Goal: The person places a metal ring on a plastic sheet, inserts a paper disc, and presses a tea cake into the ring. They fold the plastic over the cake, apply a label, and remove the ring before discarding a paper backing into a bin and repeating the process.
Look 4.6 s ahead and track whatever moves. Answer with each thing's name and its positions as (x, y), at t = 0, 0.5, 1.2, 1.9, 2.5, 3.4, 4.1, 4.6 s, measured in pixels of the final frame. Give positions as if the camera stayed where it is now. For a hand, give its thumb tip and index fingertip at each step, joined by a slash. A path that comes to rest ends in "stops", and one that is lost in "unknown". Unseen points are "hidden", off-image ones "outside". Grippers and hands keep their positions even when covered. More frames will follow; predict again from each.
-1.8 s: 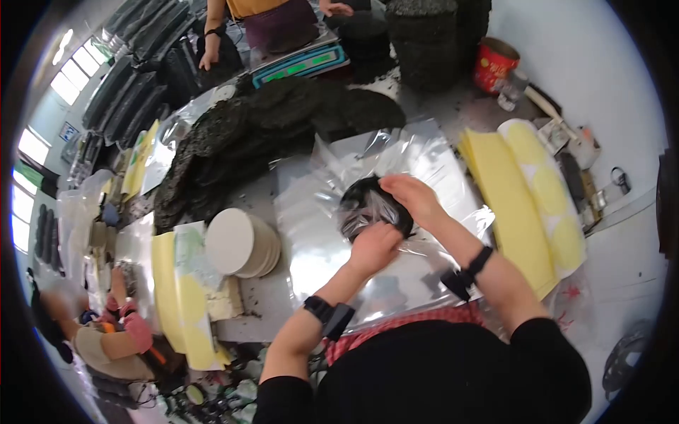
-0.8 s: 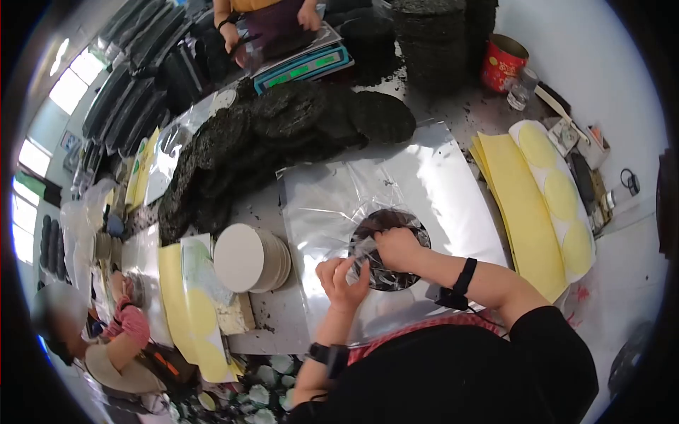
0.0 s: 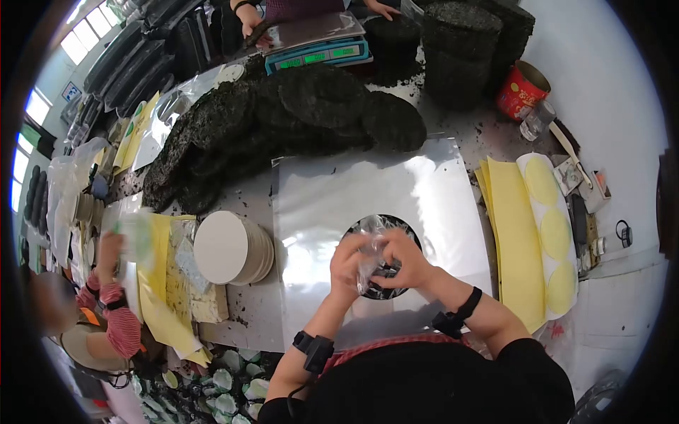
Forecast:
metal ring: (382, 255) (382, 255) (382, 255) (382, 255) (382, 255) (390, 250) (365, 257) (385, 260)
round green label: hidden hidden (566, 290) (567, 285) (415, 238) (391, 249) hidden hidden
left hand: (376, 261)/(375, 251) (381, 263)/(383, 233) (384, 253)/(383, 222) (385, 253)/(386, 222) (391, 251)/(388, 225) (363, 225)/(364, 217) (319, 257)/(316, 255) (316, 339)/(311, 334)
right hand: (378, 271)/(389, 249) (385, 262)/(383, 243) (517, 305)/(529, 300) (559, 291)/(572, 283) (421, 270)/(432, 226) (355, 273)/(355, 239) (344, 359)/(331, 345) (418, 256)/(409, 221)

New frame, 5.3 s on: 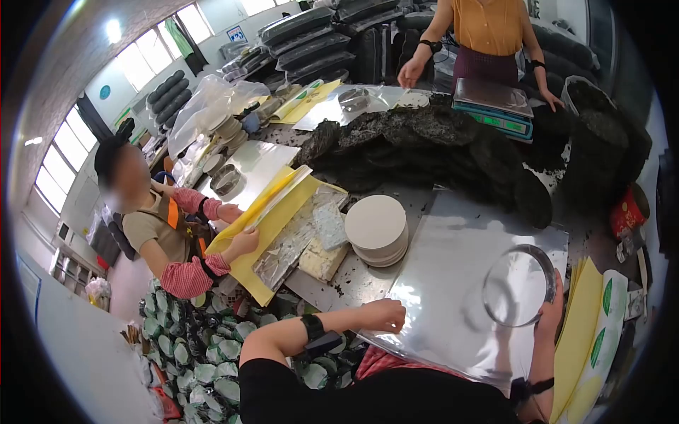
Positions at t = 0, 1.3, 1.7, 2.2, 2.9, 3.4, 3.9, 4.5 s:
metal ring: (519, 285) (496, 277) stops
dark round tea cake: (530, 198) (536, 200) (584, 237) (531, 252) (499, 281) (504, 276) stops
white paper disc: (375, 222) (378, 220) (508, 273) hidden hidden hidden hidden hidden
bunch of yellow-backed label sheets: hidden hidden hidden hidden hidden (591, 327) (570, 349) (607, 352)
left hand: (400, 327)/(400, 326) (378, 248)/(384, 227) (500, 301)/(517, 289) (506, 290)/(515, 272) (488, 302)/(518, 261) (503, 277)/(518, 267) (556, 318)/(568, 314) (607, 338)/(597, 337)
right hand: (535, 307)/(546, 270) (525, 216)/(536, 199) (585, 268)/(589, 260) (547, 299)/(551, 273) (489, 301)/(505, 268) (494, 292)/(494, 265) (573, 422)/(574, 418) outside/(571, 415)

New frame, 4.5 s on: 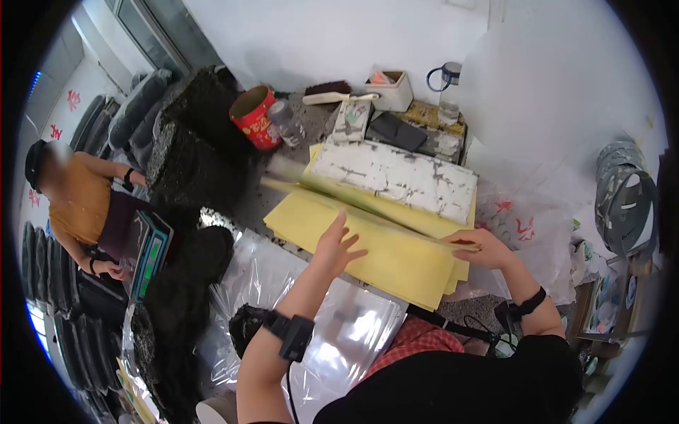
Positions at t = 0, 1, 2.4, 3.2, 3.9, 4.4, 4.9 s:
bunch of yellow-backed label sheets: (366, 212) (350, 227) (365, 224) (348, 203) outside outside outside
used yellow and white backing paper: hidden hidden outside outside outside outside (395, 405)
left hand: (346, 213)/(350, 216) (353, 221)/(356, 220) (363, 237)/(367, 236) (362, 213)/(369, 201) outside outside unknown
right hand: (456, 261)/(448, 241) (398, 237)/(394, 234) (402, 207)/(399, 167) (406, 204)/(386, 169) (295, 398)/(273, 398) (270, 415)/(259, 403) unknown

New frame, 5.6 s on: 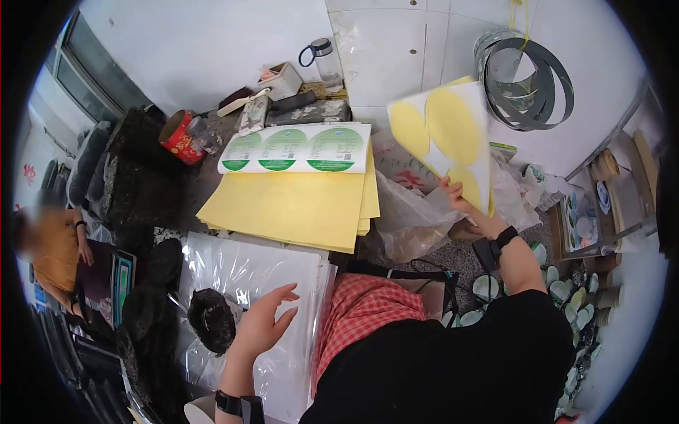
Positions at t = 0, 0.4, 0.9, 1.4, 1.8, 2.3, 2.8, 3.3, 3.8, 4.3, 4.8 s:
dark round tea cake: (211, 320) (211, 320) (211, 320) (211, 320) (211, 320) (212, 322) (208, 322) (222, 320) (223, 321) (218, 331) (222, 329)
clear plastic sheet: (242, 318) (242, 318) (242, 318) (242, 318) (242, 318) (242, 318) (242, 318) (235, 322) (230, 331) (221, 328) (215, 324)
used yellow and white backing paper: (446, 138) (418, 175) (420, 189) hidden hidden hidden hidden hidden hidden hidden hidden
left hand: (293, 311)/(293, 288) (382, 256)/(395, 242) (389, 231)/(398, 218) (338, 241)/(350, 223) (212, 370)/(200, 358) (231, 327)/(231, 323) (191, 326)/(180, 312) (193, 350)/(177, 344) (228, 398)/(214, 397) (226, 334)/(226, 336) (232, 328)/(218, 315)
right hand: (460, 172)/(443, 172) (446, 199)/(437, 203) (444, 193)/(442, 197) (436, 158)/(440, 163) (203, 299)/(194, 296) (207, 297)/(188, 290) (231, 327)/(201, 322) (242, 328)/(206, 325) (243, 333)/(207, 325) (201, 317)/(210, 323) (229, 311)/(208, 307)

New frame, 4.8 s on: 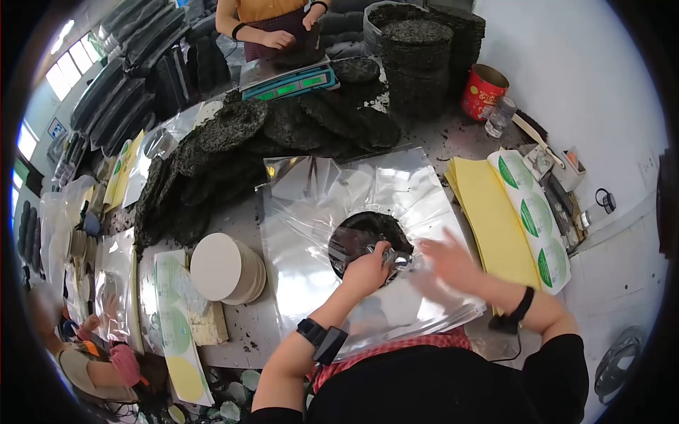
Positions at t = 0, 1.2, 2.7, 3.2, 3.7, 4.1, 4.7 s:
dark round tea cake: (370, 249) (371, 248) (357, 253) (357, 253) (357, 253) (357, 253) (365, 255)
clear plastic sheet: (359, 231) (376, 223) (357, 252) (357, 252) (357, 252) (357, 252) (365, 255)
round green label: (552, 263) (552, 263) (552, 263) (555, 257) (450, 247) (350, 251) (363, 250)
left hand: (386, 264)/(387, 240) (366, 244)/(342, 212) (361, 267)/(361, 234) (360, 268)/(362, 234) (364, 262)/(360, 232) (358, 260)/(350, 233) (340, 236)/(339, 225)
right hand: (427, 268)/(418, 242) (418, 199)/(408, 194) (539, 276)/(548, 272) (548, 267)/(554, 266) (457, 252)/(462, 223) (344, 266)/(346, 232) (340, 277)/(335, 249)

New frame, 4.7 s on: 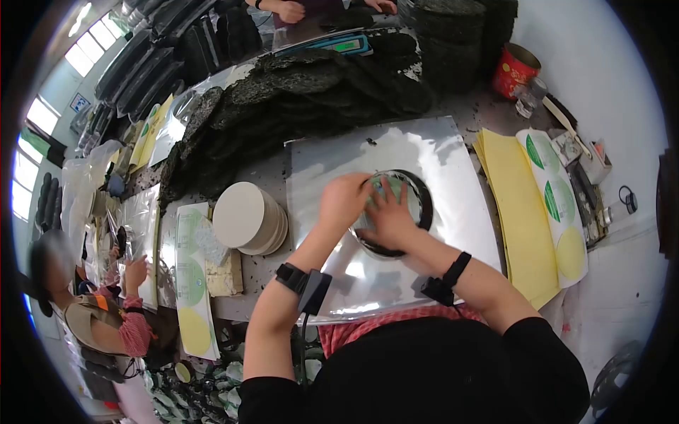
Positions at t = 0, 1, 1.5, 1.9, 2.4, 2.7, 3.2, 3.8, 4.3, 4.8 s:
metal ring: (390, 212) (378, 226) (378, 226) (378, 226) (378, 226) (378, 226) (378, 226) (399, 214) (405, 204) (391, 198)
clear plastic sheet: (390, 217) (393, 213) (395, 200) (388, 204) (389, 204) (383, 212) (382, 233) (377, 227) (379, 227) (388, 194)
left hand: (365, 187)/(365, 178) (342, 218)/(341, 213) (332, 197)/(333, 192) (350, 144)/(343, 131) (355, 153)/(353, 133) (302, 259)/(294, 244) (303, 278)/(292, 279) (326, 311)/(327, 304) (328, 310)/(324, 306) (324, 270)/(321, 266)
right hand: (361, 231)/(359, 203) (467, 200)/(486, 185) (436, 158)/(439, 135) (467, 227)/(481, 202) (476, 243)/(487, 220) (477, 244)/(486, 221) (471, 249)/(485, 223) (429, 207)/(418, 183) (439, 199)/(427, 172) (411, 226)/(416, 201)

